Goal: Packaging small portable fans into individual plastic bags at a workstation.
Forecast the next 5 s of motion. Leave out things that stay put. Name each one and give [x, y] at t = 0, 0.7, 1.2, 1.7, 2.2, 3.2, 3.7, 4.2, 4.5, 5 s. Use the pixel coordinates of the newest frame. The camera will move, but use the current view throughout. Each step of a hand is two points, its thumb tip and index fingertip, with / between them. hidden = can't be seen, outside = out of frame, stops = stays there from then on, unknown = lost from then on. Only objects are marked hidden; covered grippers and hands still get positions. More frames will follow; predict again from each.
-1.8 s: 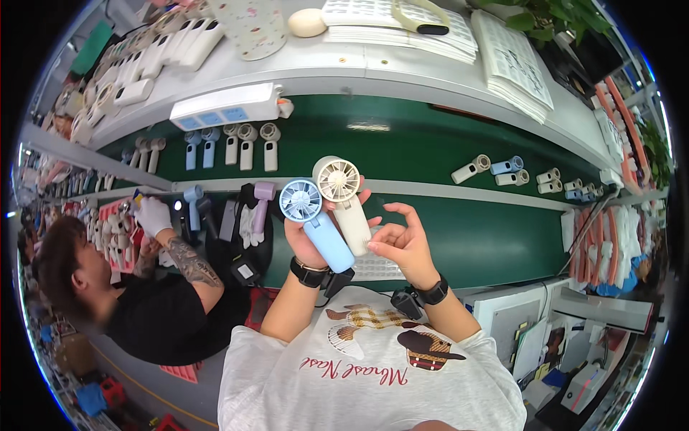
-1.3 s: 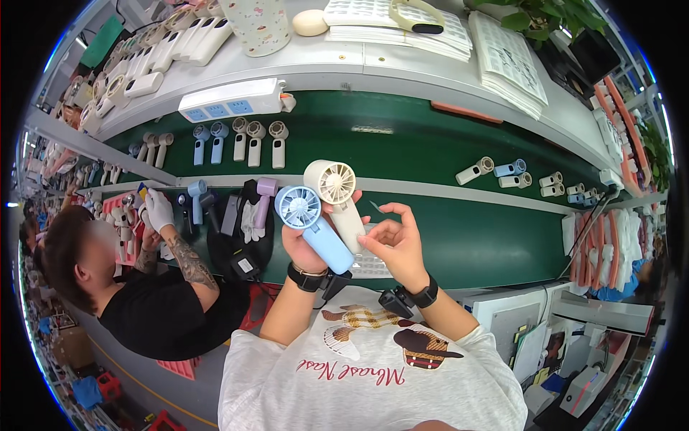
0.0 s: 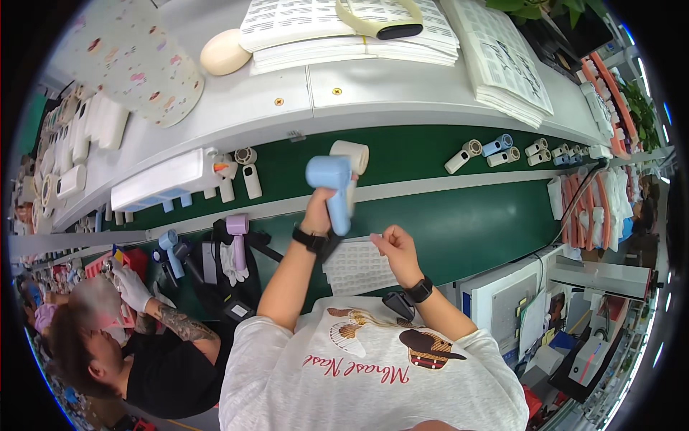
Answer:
blue and cream fan pair: [337, 181] [385, 164] stops
cream fan pair: [238, 177] [238, 177] [238, 177] [238, 177] [238, 177] [292, 181] [318, 329] [325, 345] [335, 340] [303, 308]
left hand: [331, 189]/[350, 176] [331, 253]/[326, 241] [347, 266]/[340, 267] [349, 264]/[345, 263] [348, 253]/[341, 256] [295, 181]/[304, 172] [289, 265]/[316, 239] [288, 279]/[309, 246] [298, 276]/[320, 243] [296, 266]/[315, 219]
right hand: [374, 239]/[384, 244] [366, 259]/[366, 253] [352, 268]/[351, 258] [356, 269]/[350, 249] [354, 255]/[349, 236] [357, 245]/[367, 211] [354, 273]/[362, 234] [358, 272]/[365, 245] [352, 296]/[348, 274] [342, 291]/[342, 262]

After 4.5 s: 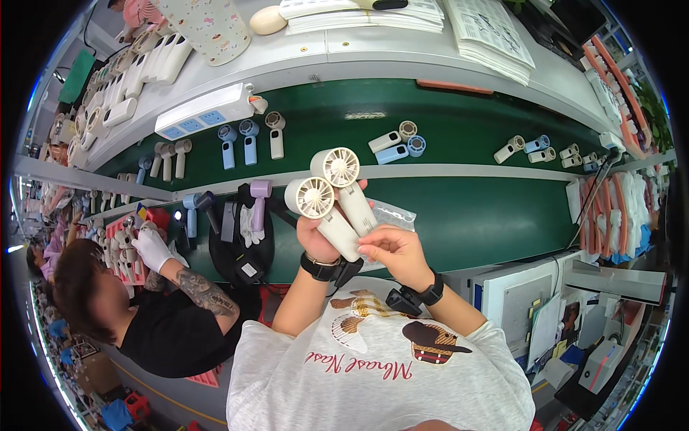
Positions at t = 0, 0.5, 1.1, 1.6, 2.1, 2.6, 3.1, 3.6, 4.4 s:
cream fan pair: [333, 201] [316, 183] [341, 135] [353, 135] [394, 142] stops
blue and cream fan pair: [263, 139] [263, 139] [263, 139] [263, 139] [263, 139] [263, 139] [263, 139] [263, 139] [308, 169]
printed label sheet: [385, 223] [385, 223] [385, 223] [366, 233] [370, 241] [363, 244] stops
left hand: [313, 217]/[338, 187] [312, 209]/[336, 168] [344, 157]/[351, 142] [364, 180]/[360, 160] [357, 235]/[355, 228] [354, 233]/[349, 232] [363, 223]/[357, 220] [345, 192]/[341, 192] [291, 149]/[298, 135]
right hand: [364, 250]/[362, 228] [354, 244]/[358, 216] [376, 224]/[382, 215] [385, 224]/[386, 211] [373, 230]/[369, 219] [371, 234]/[370, 223] [373, 221]/[373, 208] [376, 199]/[387, 160] [368, 205]/[373, 178]

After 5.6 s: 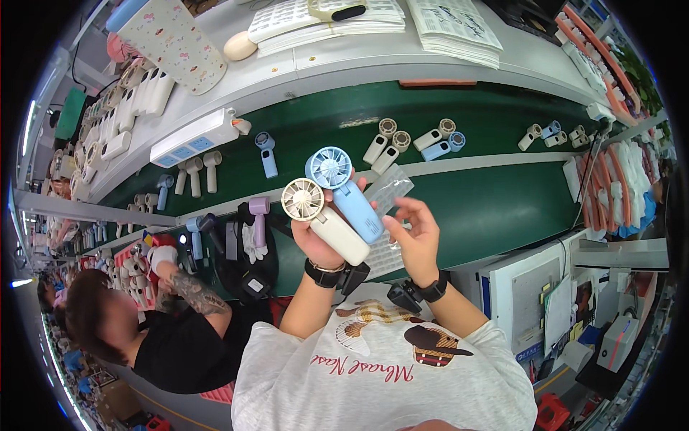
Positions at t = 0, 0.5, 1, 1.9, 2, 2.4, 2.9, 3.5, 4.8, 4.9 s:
blue and cream fan pair: [334, 203] [328, 206] [325, 199] [347, 136] [360, 139] stops
blue and cream fan pair: [240, 163] [240, 163] [240, 163] [240, 163] [240, 163] [240, 163] [240, 163] [240, 163] [313, 158] [328, 153]
narrow label sheet strip: [388, 190] [388, 190] [388, 190] [388, 190] [388, 193] [381, 213] [375, 231] [371, 235] [360, 237] [360, 237]
left hand: [303, 208]/[328, 201] [305, 217]/[331, 198] [304, 212]/[334, 194] [377, 178]/[373, 163] [386, 198]/[382, 183] [380, 217]/[378, 214] [374, 242]/[370, 240] [373, 249]/[368, 248] [333, 149]/[323, 143] [334, 152]/[330, 144]
right hand: [384, 221]/[396, 199] [359, 251]/[357, 247] [368, 228]/[382, 231] [409, 228]/[418, 231] [406, 225]/[414, 227] [404, 222]/[405, 212] [395, 242]/[390, 233] [388, 251]/[387, 243] [379, 234]/[384, 205] [380, 227]/[387, 198]

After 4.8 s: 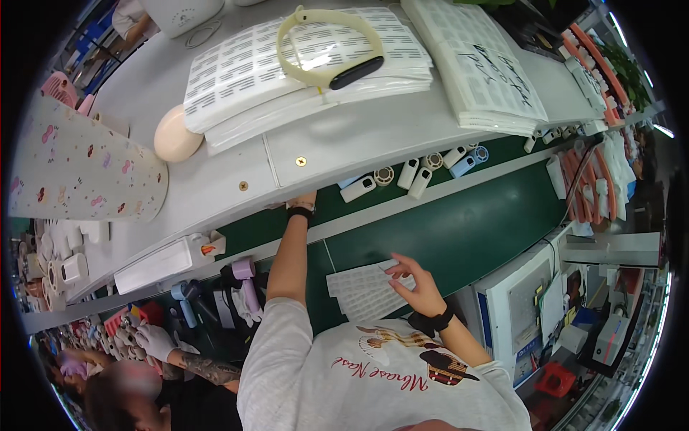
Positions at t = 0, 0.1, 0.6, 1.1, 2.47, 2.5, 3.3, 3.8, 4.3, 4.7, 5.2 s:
blue and cream fan pair: [300, 199] [321, 197] [391, 362] [397, 373] [369, 218] [361, 209] [362, 193] stops
cream handheld fan: [221, 326] [221, 326] [221, 326] [221, 326] [221, 326] [221, 326] [221, 326] [221, 326] [221, 326] [221, 326] [266, 215]
printed label sheet: [374, 292] [374, 292] [374, 292] [374, 292] [374, 292] [374, 292] [374, 292] [373, 295] [373, 306] [372, 303] [363, 304]
left hand: [318, 178]/[303, 168] [322, 185]/[313, 171] [333, 283]/[354, 249] [340, 310]/[359, 277] [358, 230]/[353, 200] [356, 222]/[347, 194] [361, 269]/[359, 254] [362, 282]/[356, 278] [351, 290]/[344, 289] [361, 280]/[358, 279] [277, 221]/[259, 211]
right hand: [392, 285]/[394, 254] [394, 280]/[398, 247] [395, 292]/[402, 250] [397, 296]/[406, 267] [401, 255]/[411, 258] [403, 248]/[412, 250] [418, 200]/[424, 187] [384, 279]/[383, 270] [382, 281]/[383, 275] [378, 282]/[379, 275] [392, 279]/[397, 275]

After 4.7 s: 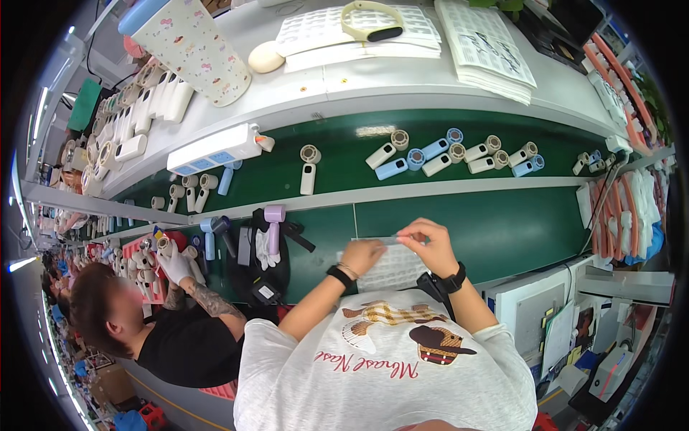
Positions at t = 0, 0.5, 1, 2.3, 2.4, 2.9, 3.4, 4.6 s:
cream handheld fan: [309, 170] [314, 163] [353, 173] [358, 163] [356, 158] stops
printed label sheet: [390, 265] [381, 260] [381, 260] [381, 260] [381, 260] [377, 260] [376, 252] [353, 261]
left hand: [384, 250]/[381, 249] [319, 184]/[305, 171] [349, 184]/[373, 189] [342, 183]/[333, 170] [340, 187]/[330, 176] [359, 267]/[354, 259] [356, 259]/[350, 255] [332, 258]/[328, 254]
right hand: [401, 241]/[403, 234] [414, 249]/[419, 246] [378, 236]/[379, 234] [395, 253]/[401, 257] [400, 253]/[406, 254] [394, 262]/[394, 251] [397, 255]/[397, 252] [393, 253]/[405, 224]

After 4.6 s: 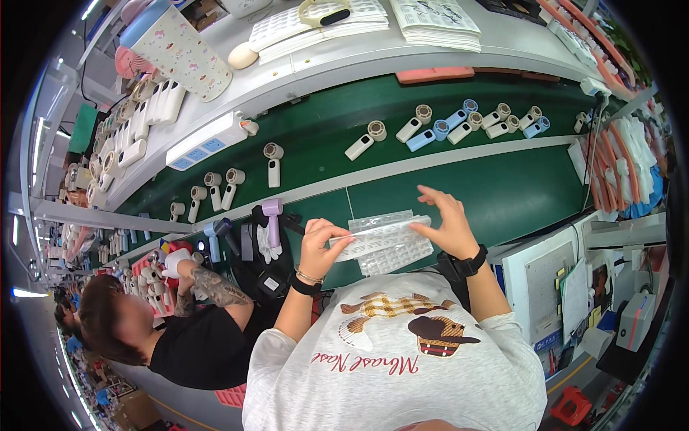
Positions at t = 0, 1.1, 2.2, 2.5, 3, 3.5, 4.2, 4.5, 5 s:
cream fan pair: [253, 177] [253, 177] [253, 177] [253, 177] [253, 177] [281, 170] [298, 150] [303, 165] [267, 173]
printed label sheet: [382, 237] [367, 240] [367, 240] [365, 238] [369, 226] [366, 232] stops
left hand: [351, 239]/[346, 235] [344, 237]/[341, 234] [328, 227]/[330, 226] [331, 224]/[332, 225] [347, 225]/[344, 219] [270, 176]/[260, 181] [324, 165]/[311, 159] [325, 185]/[315, 171] [264, 182]/[272, 164]
right hand: [413, 226]/[421, 195] [389, 235]/[393, 230] [409, 236]/[411, 230] [411, 236]/[404, 224] [399, 225]/[392, 199] [405, 223]/[409, 196] [390, 231]/[390, 208] [392, 233]/[391, 210] [384, 229]/[382, 207]

